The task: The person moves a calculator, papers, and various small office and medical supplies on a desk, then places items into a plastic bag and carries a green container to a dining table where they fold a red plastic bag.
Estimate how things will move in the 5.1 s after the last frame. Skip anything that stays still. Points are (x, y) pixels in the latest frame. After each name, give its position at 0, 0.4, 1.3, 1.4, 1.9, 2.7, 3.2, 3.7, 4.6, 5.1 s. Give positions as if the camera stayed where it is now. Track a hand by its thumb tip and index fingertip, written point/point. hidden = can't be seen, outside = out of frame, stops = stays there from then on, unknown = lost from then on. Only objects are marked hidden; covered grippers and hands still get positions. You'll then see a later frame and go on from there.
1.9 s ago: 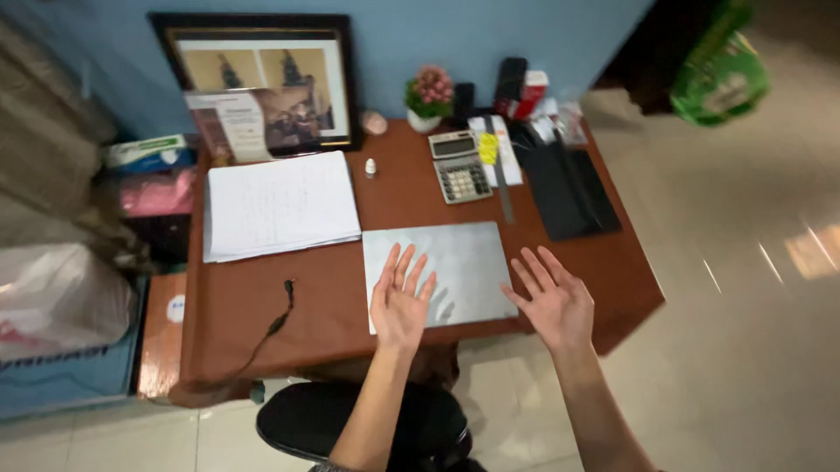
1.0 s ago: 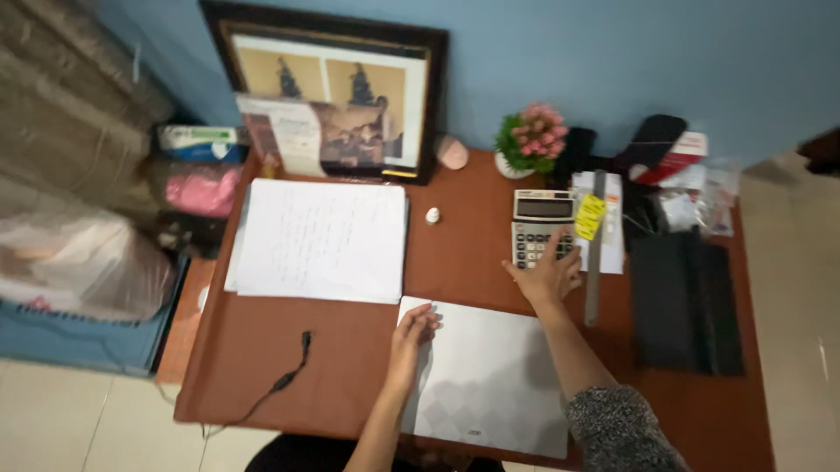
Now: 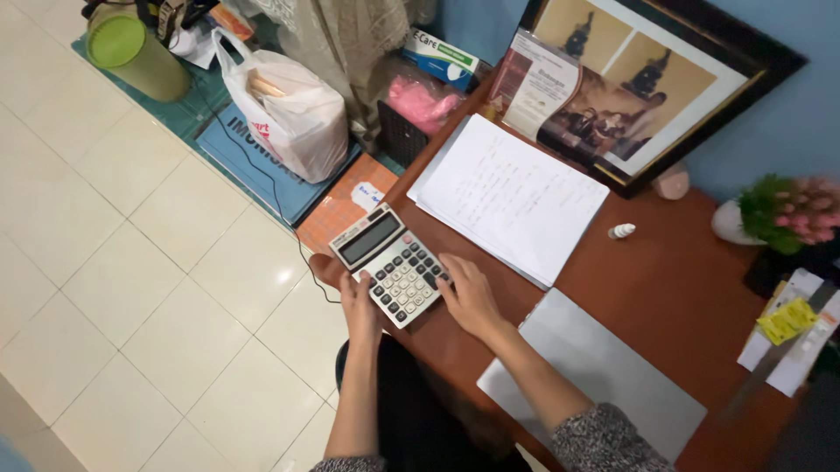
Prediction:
beige desktop calculator: (390, 265) (375, 279) (568, 376) (612, 399) (638, 435) (542, 357) (520, 308) (523, 292) (616, 318) (641, 294)
black charging cable: (325, 291) (439, 308) hidden hidden hidden hidden hidden hidden hidden hidden
closed silver laptop: (597, 378) (597, 378) (597, 378) (597, 378) (577, 388) (451, 325) (432, 296) (433, 284) (426, 259) (426, 259)
pink computer mouse: (671, 182) (671, 182) (671, 182) (671, 182) (671, 182) (671, 182) (671, 182) (671, 182) (671, 182) (689, 169)
left hand: (365, 273)/(360, 262) (346, 285)/(349, 275) (521, 344)/(523, 330) (563, 352)/(564, 336) (540, 347)/(520, 320) (411, 286)/(389, 280) (396, 239)/(380, 236) (399, 231)/(385, 229) (626, 288)/(622, 253) (640, 240)/(634, 207)
right hand: (439, 281)/(442, 255) (453, 314)/(452, 305) (616, 361)/(583, 361) (650, 385)/(616, 383) (671, 422)/(652, 437) (584, 357)/(567, 349) (558, 318)/(549, 305) (560, 305)/(551, 296) (627, 305)/(633, 312) (662, 188)/(704, 165)

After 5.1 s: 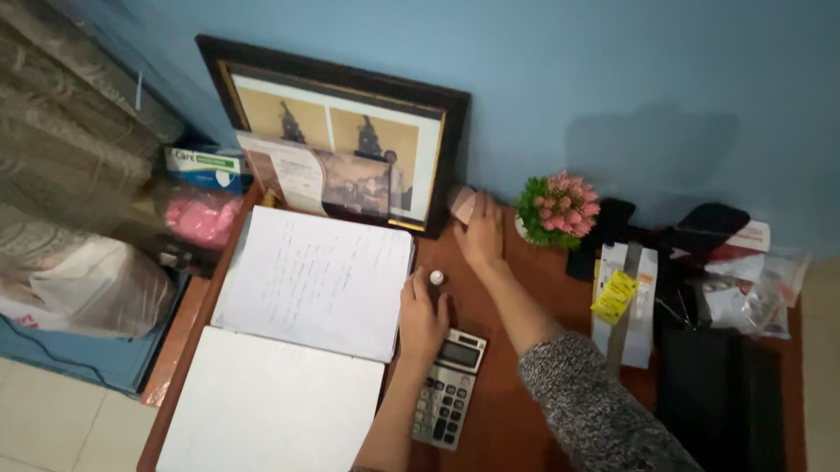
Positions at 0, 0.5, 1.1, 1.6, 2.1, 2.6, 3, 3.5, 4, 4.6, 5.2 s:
pink computer mouse: (463, 203) (507, 223) (473, 207) stops
small white dropper bottle: (436, 278) (466, 244) (477, 239) (474, 230) (504, 261) (517, 264) (495, 267) (478, 256) (481, 246) (528, 251) (477, 246)
potted plant with pink flowers: (556, 210) (556, 210) (556, 210) (540, 191) (565, 169) (565, 169) (565, 169) (539, 183) (540, 188) (575, 213) (600, 224)
narrow black phone stand: (601, 233) (601, 233) (601, 233) (601, 233) (604, 227) (562, 216) (538, 264) (538, 264) (535, 264) (597, 288) (560, 283)
left hand: (442, 295)/(421, 267) (471, 242)/(465, 239) (493, 238)/(480, 236) (490, 227)/(476, 223) (516, 259)/(505, 254) (537, 266)/(523, 257) (521, 271)/(503, 254) (510, 249)/(487, 233) (524, 232)/(490, 211) (566, 245)/(538, 225) (501, 236)/(488, 237)
right hand: (458, 224)/(480, 191) (485, 236)/(506, 249) (561, 263)/(586, 246) (501, 228)/(526, 207) (583, 226)/(624, 222) (540, 219)/(569, 218) (566, 254)/(565, 244) (572, 252)/(561, 243) (531, 260)/(545, 251) (589, 289)/(604, 279) (548, 282)/(558, 277)

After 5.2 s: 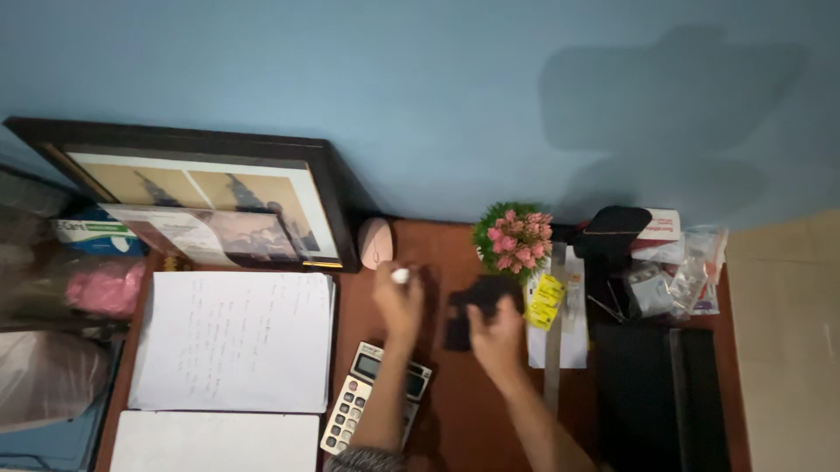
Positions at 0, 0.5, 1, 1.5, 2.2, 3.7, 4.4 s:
small white dropper bottle: (400, 275) (386, 274) (489, 314) (507, 323) (484, 278) (521, 275) hidden
potted plant with pink flowers: (513, 240) (513, 240) (513, 240) (513, 240) (513, 240) (551, 241) (552, 235)
narrow black phone stand: (480, 308) (423, 240) stops
wide black phone stand with rubber band: (609, 235) (609, 235) (609, 235) (609, 235) (604, 232) (623, 334) (510, 268)
small red bottle with white cap: hidden hidden hidden hidden hidden (614, 299) (503, 230)
stack of white envelopes: (556, 309) (556, 309) (567, 307) (551, 348) stops
steel ruler: (554, 333) (554, 333) (563, 293) (564, 372) (549, 354) stops
yellow medicine strip: (543, 302) (543, 302) (557, 290) (543, 339) (530, 335) stops
left hand: (416, 266)/(404, 269) (392, 276)/(378, 256) (499, 312)/(491, 311) (518, 321)/(512, 311) (488, 275)/(476, 243) (529, 271)/(514, 238) (534, 286)/(513, 256)
right hand: (471, 307)/(480, 299) (433, 253)/(446, 233) (532, 289)/(588, 263) (560, 285)/(607, 271) (571, 231)/(583, 224) (603, 308)/(613, 298) (490, 250)/(503, 234)

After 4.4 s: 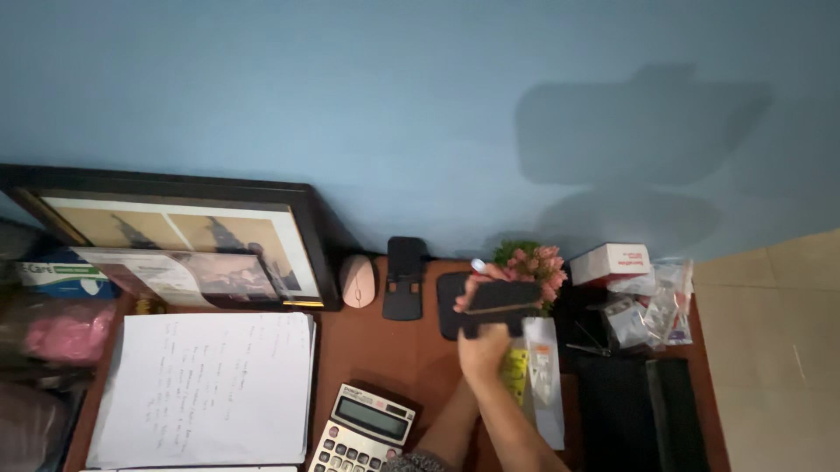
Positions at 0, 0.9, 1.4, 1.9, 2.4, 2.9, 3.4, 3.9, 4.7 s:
small white dropper bottle: hidden hidden (462, 340) (431, 333) (443, 348) (423, 318) (451, 317) (454, 307) (443, 297)
wide black phone stand with rubber band: (491, 305) (457, 276) (461, 280) (460, 279) (461, 301) (455, 303) (459, 299) (460, 288) (458, 281)
small red bottle with white cap: (483, 267) (433, 256) (439, 257) (442, 267) (446, 277) (471, 339) hidden hidden (460, 303)
left hand: (515, 321)/(494, 291) (503, 347)/(496, 331) (451, 341)/(441, 308) (422, 329)/(407, 302) (428, 346)/(424, 313) (432, 326)/(425, 307) (451, 320)/(447, 309) (456, 305)/(447, 299) (440, 306)/(433, 301)
right hand: (471, 287)/(483, 271) (454, 277)/(457, 272) (458, 285)/(458, 274) (466, 276)/(468, 276) (455, 312)/(459, 306) (466, 349)/(473, 342) (461, 318)/(473, 315) (464, 307)/(479, 294) (457, 299)/(472, 293)

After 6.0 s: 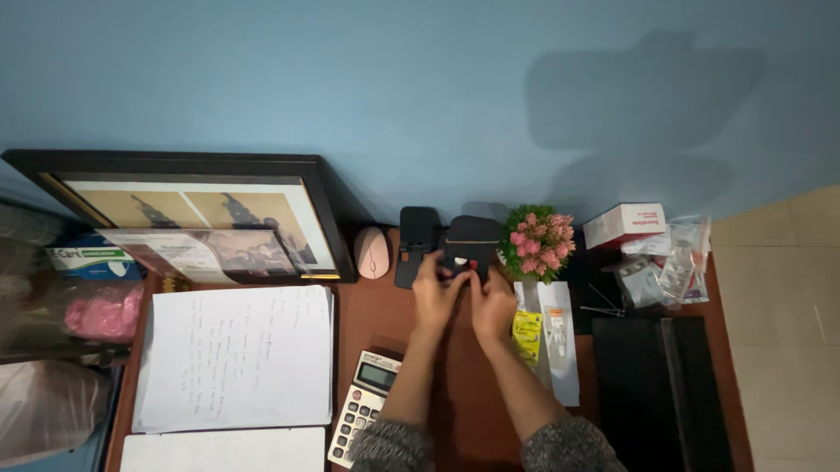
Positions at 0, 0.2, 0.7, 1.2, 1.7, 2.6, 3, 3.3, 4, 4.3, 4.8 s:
steel ruler: (539, 346) (539, 346) (539, 346) (539, 346) (548, 376) (580, 392) stops
yellow medicine strip: (526, 336) (526, 336) (526, 336) (526, 336) (526, 336) (499, 345) (505, 342) (533, 341) stops
small white and orange tube: (558, 330) (558, 330) (558, 330) (558, 330) (558, 324) (563, 340) (554, 341) (568, 346) (464, 285) (457, 273) (460, 269)
left hand: (467, 273)/(442, 252) (446, 285)/(433, 267) (441, 287)/(429, 272) (432, 284)/(416, 261) (508, 344)/(492, 327) (499, 354)/(491, 349) (503, 353)/(498, 347) (528, 357)/(519, 335) (455, 292)/(453, 288) (454, 287)/(442, 279) (471, 300)/(459, 268)
right hand: (476, 273)/(483, 275) (479, 284)/(487, 279) (488, 273)/(490, 272) (489, 273)/(491, 274) (551, 332)/(565, 317) (563, 343)/(568, 335) (538, 343)/(547, 337) (559, 342)/(563, 340) (479, 290)/(479, 283) (472, 276)/(476, 275) (520, 319)/(525, 314)

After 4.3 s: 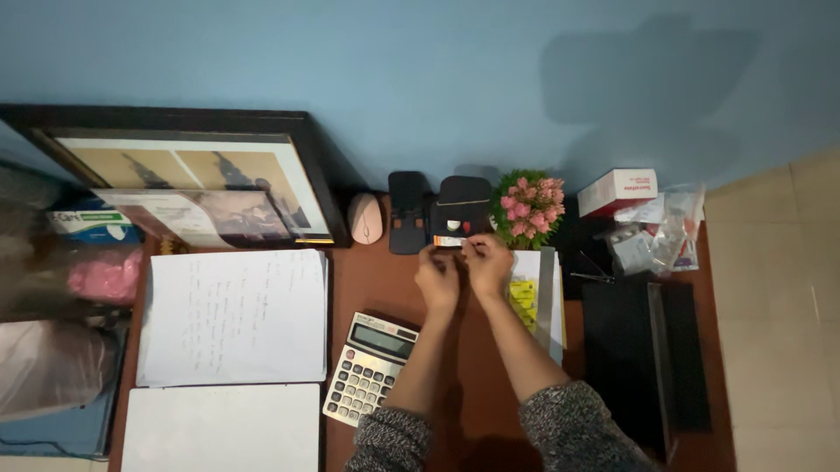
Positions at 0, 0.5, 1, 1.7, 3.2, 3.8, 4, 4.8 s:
stack of white envelopes: (538, 304) (538, 304) (531, 308) (519, 311) (580, 310) (629, 253) (623, 208) (630, 194)
steel ruler: (545, 308) (545, 308) (556, 354) (574, 366) (719, 387) outside outside (742, 402)
yellow medicine strip: (524, 303) (524, 301) (525, 300) (506, 293) (544, 297) (584, 258) (587, 223) (597, 222)
left hand: (447, 254)/(435, 246) (463, 266)/(451, 235) (506, 308)/(488, 288) (506, 303)/(500, 299) (547, 304)/(549, 290) (582, 266)/(574, 248) (586, 239)/(579, 231) (596, 218)/(584, 200)
right hand: (465, 243)/(469, 243) (510, 283)/(515, 279) (531, 314)/(558, 297) (553, 314)/(554, 318) (605, 339)/(629, 323) (609, 385)/(614, 373) (592, 392)/(593, 386) (594, 371)/(594, 372)

